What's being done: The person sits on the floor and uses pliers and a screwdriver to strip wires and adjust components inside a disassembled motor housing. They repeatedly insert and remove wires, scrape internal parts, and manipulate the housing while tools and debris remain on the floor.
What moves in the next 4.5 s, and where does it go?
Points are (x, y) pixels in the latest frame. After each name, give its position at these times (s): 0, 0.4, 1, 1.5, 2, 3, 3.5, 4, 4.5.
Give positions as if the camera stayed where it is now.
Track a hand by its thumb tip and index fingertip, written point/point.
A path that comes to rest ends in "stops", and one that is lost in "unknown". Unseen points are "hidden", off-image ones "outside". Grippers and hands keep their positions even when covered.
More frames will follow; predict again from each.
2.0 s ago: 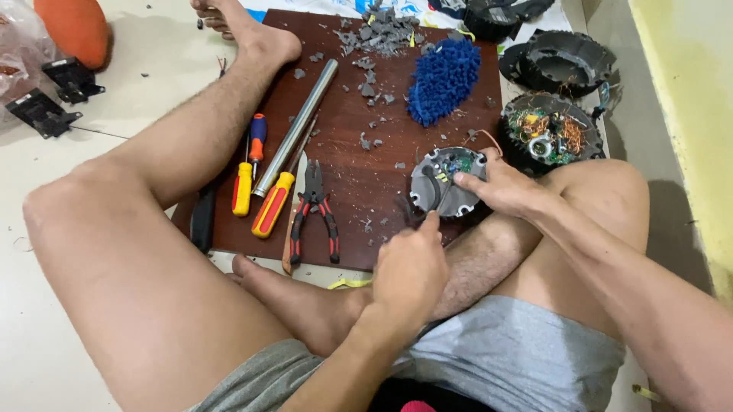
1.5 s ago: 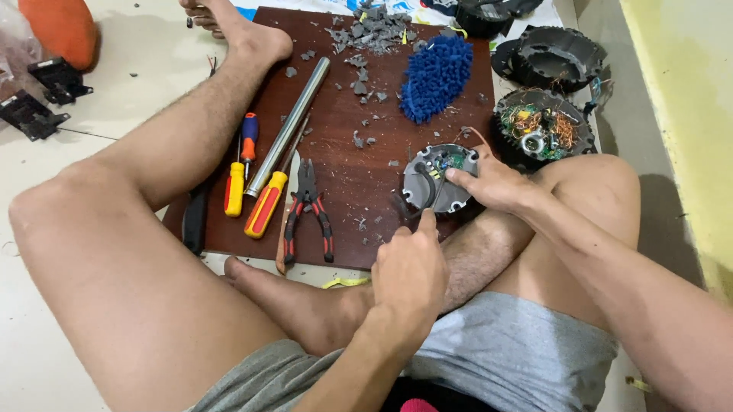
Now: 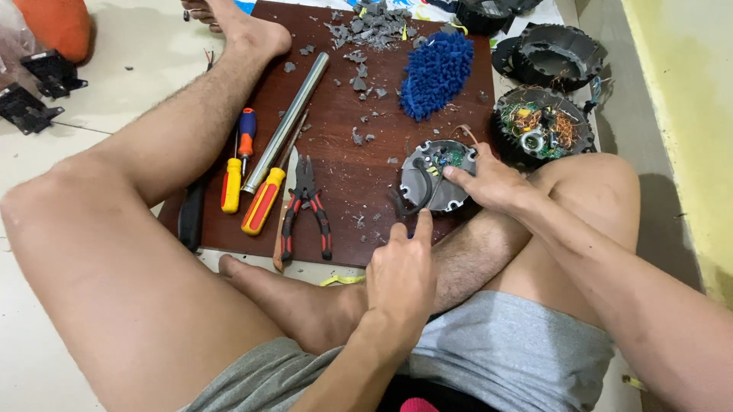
round gray motor housing with circuit board: (439, 179) (439, 178) (438, 178) (435, 177) (435, 177) (445, 177) (441, 176) (443, 173) (449, 166)
purple-handled screwdriver: (425, 207) (425, 206) (424, 204) (422, 198) (424, 196) (418, 203) (427, 205) (429, 201) (437, 198)
short black cable: (421, 199) (421, 199) (421, 199) hidden hidden (435, 194) (428, 191) (428, 190) (436, 185)
left hand: (418, 253)/(423, 214) (416, 252)/(422, 213) (413, 247)/(420, 210) (425, 214)/(427, 200) (420, 228)/(423, 205) (410, 211)/(417, 204) (427, 233)/(428, 227) (427, 227)/(426, 209) (438, 209)/(441, 202)
right hand: (450, 172)/(471, 155) (449, 171)/(468, 160) (447, 172)/(469, 160) (445, 172)/(466, 163) (448, 171)/(469, 160) (456, 181)/(467, 157) (454, 180)/(468, 159) (459, 176)/(477, 156) (467, 172)/(485, 152)

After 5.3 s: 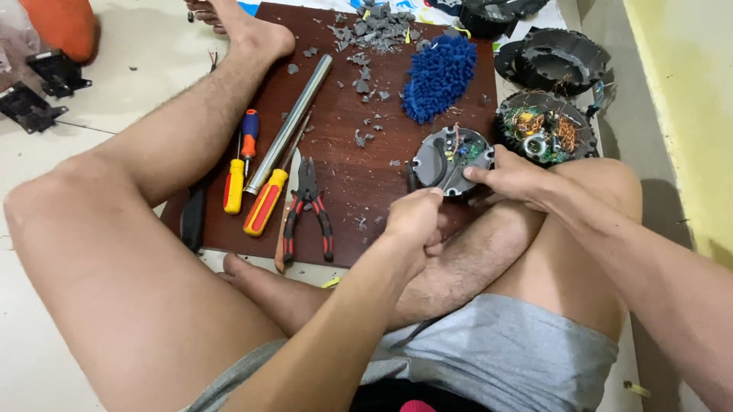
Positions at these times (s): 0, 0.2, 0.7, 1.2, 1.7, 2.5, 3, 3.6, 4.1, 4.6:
round gray motor housing with circuit board: (451, 164) (447, 165) (452, 168) (447, 170) (434, 183) (426, 190) (425, 190) (427, 191) stops
purple-handled screwdriver: (440, 190) (430, 200) (346, 223) (350, 219) (361, 212) (392, 190) stops
red and black pliers: (307, 204) (307, 204) (307, 204) (307, 204) (307, 204) (312, 204) (316, 207) (320, 222) (399, 225) (435, 222)
short black cable: (433, 182) (425, 184) (434, 188) (431, 193) (423, 209) (411, 217) (412, 216) (412, 217) (412, 206) (413, 195)
left hand: (433, 188)/(443, 191) (428, 206)/(429, 199) (348, 241)/(345, 223) (349, 242)/(346, 222) (352, 240)/(348, 210) (308, 228)/(289, 204) (319, 244)/(298, 214) (302, 240)/(296, 223) (405, 243)/(398, 243) (433, 223)/(435, 229)
right hand: (462, 171)/(483, 162) (458, 178)/(483, 165) (457, 153)/(482, 160) (457, 164)/(475, 160) (443, 177)/(460, 170) (439, 178)/(452, 166) (430, 184)/(450, 172) (433, 185)/(457, 165) (436, 187)/(452, 165) (448, 173)/(436, 161)

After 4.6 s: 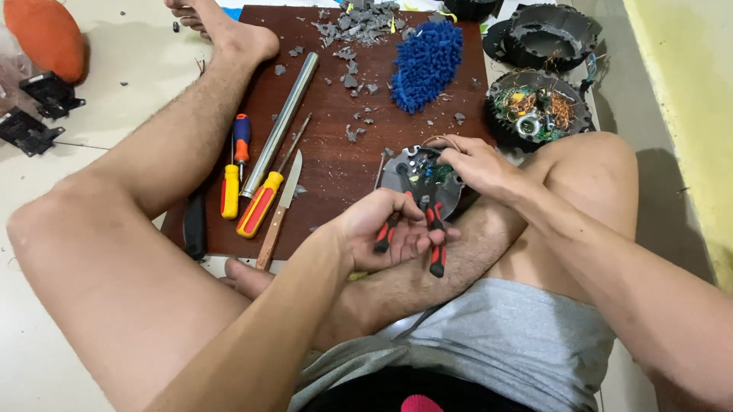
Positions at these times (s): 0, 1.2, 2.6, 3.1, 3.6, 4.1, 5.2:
round gray motor housing with circuit board: (420, 185) (414, 188) (413, 188) (423, 182) (426, 169) stops
red and black pliers: (418, 211) (408, 221) (408, 210) (397, 212) (389, 223) (387, 215) (355, 223)
short black cable: (405, 185) (395, 190) (396, 192) (405, 189) (405, 195) (418, 194) (410, 169)
left hand: (423, 212)/(426, 218) (412, 223)/(431, 228) (409, 233)/(398, 233) (391, 241)/(382, 236) (385, 253)/(382, 251) (371, 247)/(366, 246) (351, 256)/(360, 251)
right hand: (438, 160)/(427, 149) (426, 152)/(425, 168) (426, 151)/(420, 152) (441, 140)/(444, 151) (419, 202)/(408, 179) (427, 188)/(420, 173) (420, 149)/(398, 161)

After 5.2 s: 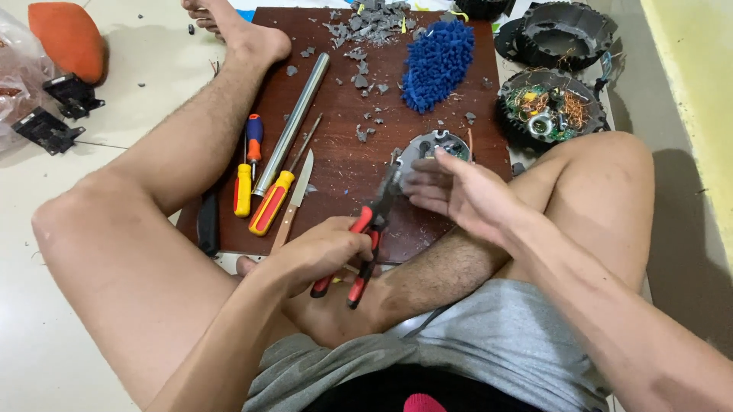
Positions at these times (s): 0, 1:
red and black pliers: (370, 223) (326, 229)
short black cable: (425, 171) (386, 147)
left hand: (366, 255)/(375, 250) (338, 250)/(341, 242)
right hand: (435, 151)/(413, 163) (378, 157)/(378, 149)

